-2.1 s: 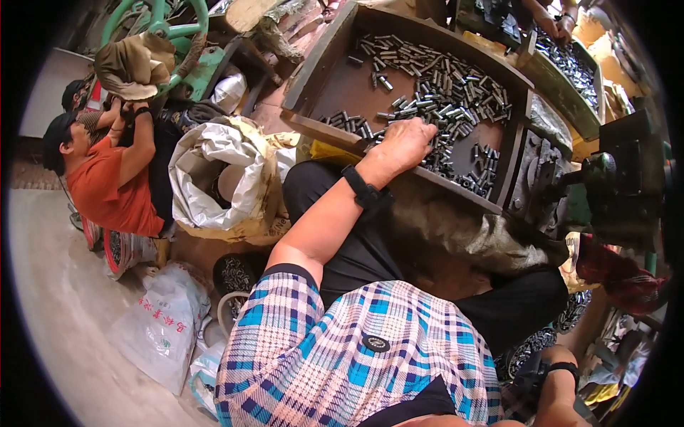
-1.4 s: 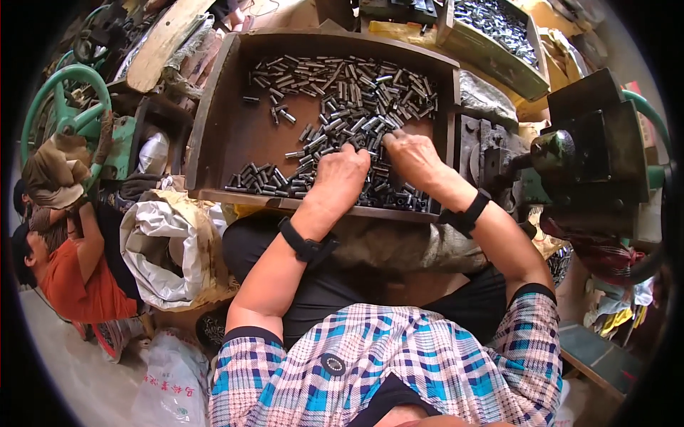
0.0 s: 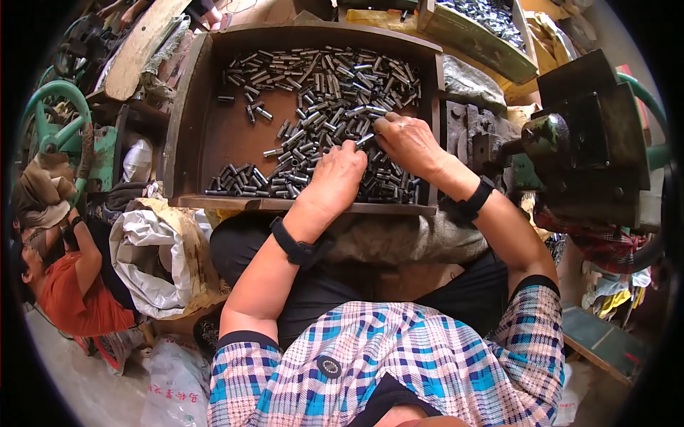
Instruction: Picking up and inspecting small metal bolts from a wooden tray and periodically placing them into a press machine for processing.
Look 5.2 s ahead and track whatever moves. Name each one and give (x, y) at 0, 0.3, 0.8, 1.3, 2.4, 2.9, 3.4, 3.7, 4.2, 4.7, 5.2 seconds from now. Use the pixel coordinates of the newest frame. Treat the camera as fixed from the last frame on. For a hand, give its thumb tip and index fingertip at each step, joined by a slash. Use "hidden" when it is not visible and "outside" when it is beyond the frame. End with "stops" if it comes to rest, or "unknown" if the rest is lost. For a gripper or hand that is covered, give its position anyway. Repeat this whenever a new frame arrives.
small metal sleeve: (366, 140) (380, 148) (409, 164) (419, 163) (418, 207) (326, 125) (345, 137) (355, 144) (372, 156) (389, 155) (389, 155)
left hand: (349, 168)/(353, 165) (346, 165)/(349, 161) (392, 155)/(391, 158) (406, 156)/(411, 156) (427, 207)/(428, 197) (330, 128)/(334, 120) (350, 156)/(353, 148) (349, 158)/(354, 151) (388, 163)/(382, 157) (401, 160)/(399, 159) (401, 160)/(396, 158)
right hand: (389, 137)/(387, 134) (378, 139)/(373, 136) (417, 169)/(417, 165) (434, 166)/(432, 162) (428, 205)/(416, 187) (416, 155)/(416, 147) (381, 138)/(377, 134) (377, 136)/(375, 132) (412, 164)/(409, 157) (421, 160)/(419, 157) (425, 153)/(423, 152)

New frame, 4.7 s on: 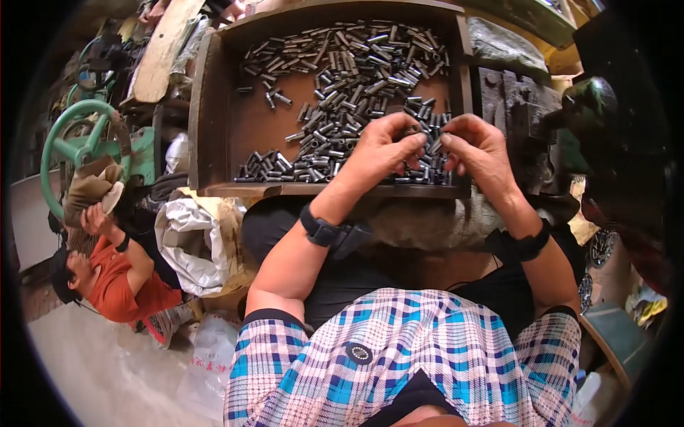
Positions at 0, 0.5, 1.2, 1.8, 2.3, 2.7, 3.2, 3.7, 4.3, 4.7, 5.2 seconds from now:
small metal sleeve: (410, 132) (410, 132) (408, 134) (420, 144) (411, 141) (419, 144) (410, 138) stops
small metal sleeve: (436, 144) (437, 137) (454, 137) (437, 155) (452, 138) (437, 146) stops
left hand: (423, 138)/(423, 137) (423, 138)/(419, 135) (423, 143)/(419, 140) (431, 150)/(430, 148) (423, 146)/(428, 144) (431, 153)/(435, 148) (424, 145)/(427, 139) (422, 142)/(427, 136) (424, 145)/(428, 138) (422, 141)/(427, 139) (419, 138)/(424, 140)
right hand: (446, 137)/(445, 133) (450, 129)/(449, 128) (470, 131)/(469, 130) (446, 154)/(446, 144) (456, 137)/(451, 128) (453, 139)/(455, 138) (457, 136)/(457, 137) (458, 135)/(454, 139) (461, 137)/(458, 143) (460, 138)/(456, 142) (456, 139)/(450, 141)

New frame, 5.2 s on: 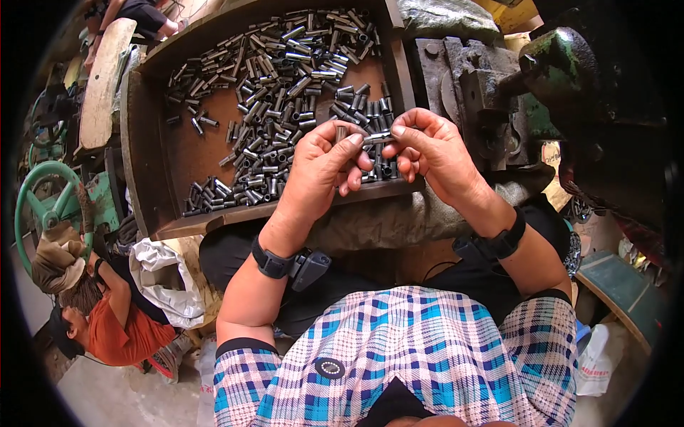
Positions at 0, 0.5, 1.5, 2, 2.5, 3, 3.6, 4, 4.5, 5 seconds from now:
small metal sleeve: (341, 135) (340, 135) (283, 127) (298, 123) (315, 120) (332, 116) (333, 119) (334, 122) (346, 130) (348, 133)
small metal sleeve: (377, 138) (374, 143) (291, 124) (306, 122) (322, 119) (339, 117) (341, 120) (345, 122) (358, 129) (358, 131)
small metal sleeve: hidden hidden hidden hidden (376, 140) (379, 138) (378, 130) (382, 130) (390, 138) (383, 140)
left hand: (356, 135)/(363, 134) (356, 137)/(360, 139) (295, 124)/(300, 116) (334, 144)/(320, 136) (337, 136)/(322, 127) (350, 128)/(355, 123) (355, 126)/(358, 122) (360, 130)/(361, 121) (375, 141)/(376, 131) (374, 138)/(378, 136)
right hand: (399, 127)/(394, 130) (393, 136)/(393, 138) (379, 147)/(371, 142) (382, 151)/(387, 137) (386, 149)/(386, 139) (394, 136)/(391, 139) (401, 127)/(394, 128) (407, 122)/(401, 125) (410, 128)/(407, 133) (397, 136)/(397, 138)

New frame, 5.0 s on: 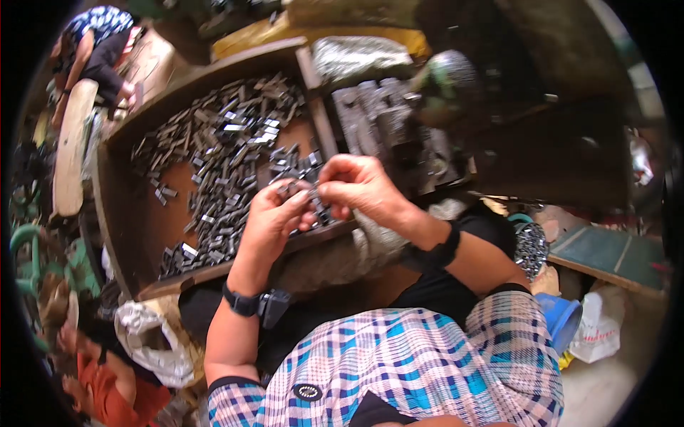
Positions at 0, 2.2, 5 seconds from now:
small metal sleeve: (283, 192) (353, 130) hidden
small metal sleeve: (292, 189) (361, 129) hidden
small metal sleeve: (313, 193) (377, 135) hidden
left hand: (305, 193)/(309, 190) (372, 136)/(372, 133) (375, 138)/(373, 132)
right hand: (323, 188)/(324, 189) (650, 161)/(649, 132) (642, 182)/(637, 149)

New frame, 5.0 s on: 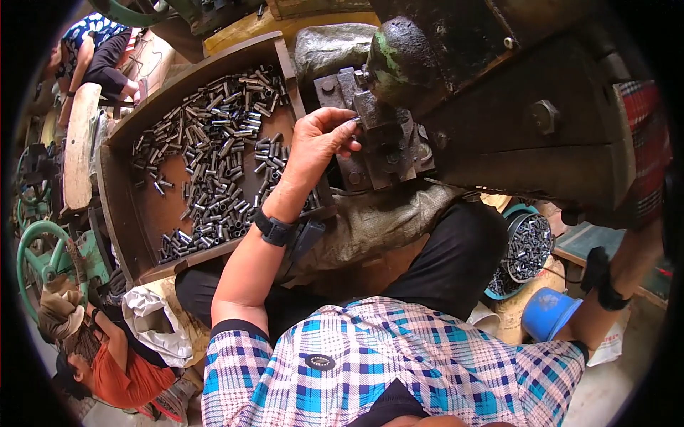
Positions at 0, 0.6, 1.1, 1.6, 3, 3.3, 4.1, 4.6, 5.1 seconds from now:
small metal sleeve: hidden hidden hidden hidden (294, 163) (292, 171) (291, 175) (285, 216) (219, 175)
left hand: (355, 123)/(355, 117) (300, 151)/(301, 141) (269, 189)/(258, 182) (276, 175)/(265, 174) (278, 167)/(282, 162) (276, 174)/(281, 168) (280, 178)/(284, 172) (291, 222)/(289, 201) (219, 175)/(224, 166)
right hand: (653, 182)/(648, 143) (643, 199)/(648, 183) (331, 220)/(328, 216) (311, 185)/(309, 181) (303, 153)/(308, 152) (303, 158)/(304, 161) (305, 163)/(307, 167) (293, 204)/(300, 203) (259, 137)/(261, 131)

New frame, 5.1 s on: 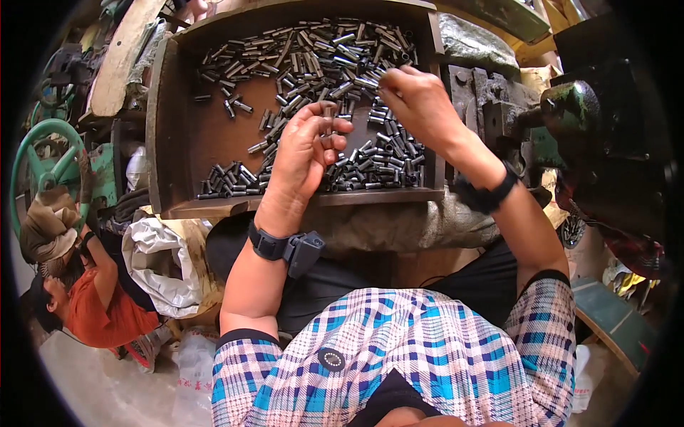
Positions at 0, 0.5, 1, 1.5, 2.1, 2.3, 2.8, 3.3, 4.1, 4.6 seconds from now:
small metal sleeve: (327, 115) (347, 129) (365, 143) (372, 134) (374, 135) (375, 141) hidden hidden hidden hidden
left hand: (330, 116)/(335, 108) (357, 156)/(347, 151) (370, 154)/(363, 141) (381, 144)/(388, 139) (389, 140)/(394, 139) (391, 145)/(397, 146) (407, 168)/(423, 144) (262, 103)/(265, 96) (328, 132)/(328, 121) (337, 142)/(333, 134)
right hand: (385, 94)/(387, 89) (397, 116)/(402, 107) (413, 157)/(412, 147) (413, 157)/(408, 157) (420, 151)/(416, 150) (414, 152)/(414, 151) (424, 156)/(427, 156) (364, 155)/(361, 143) (419, 116)/(409, 98) (413, 114)/(406, 109)

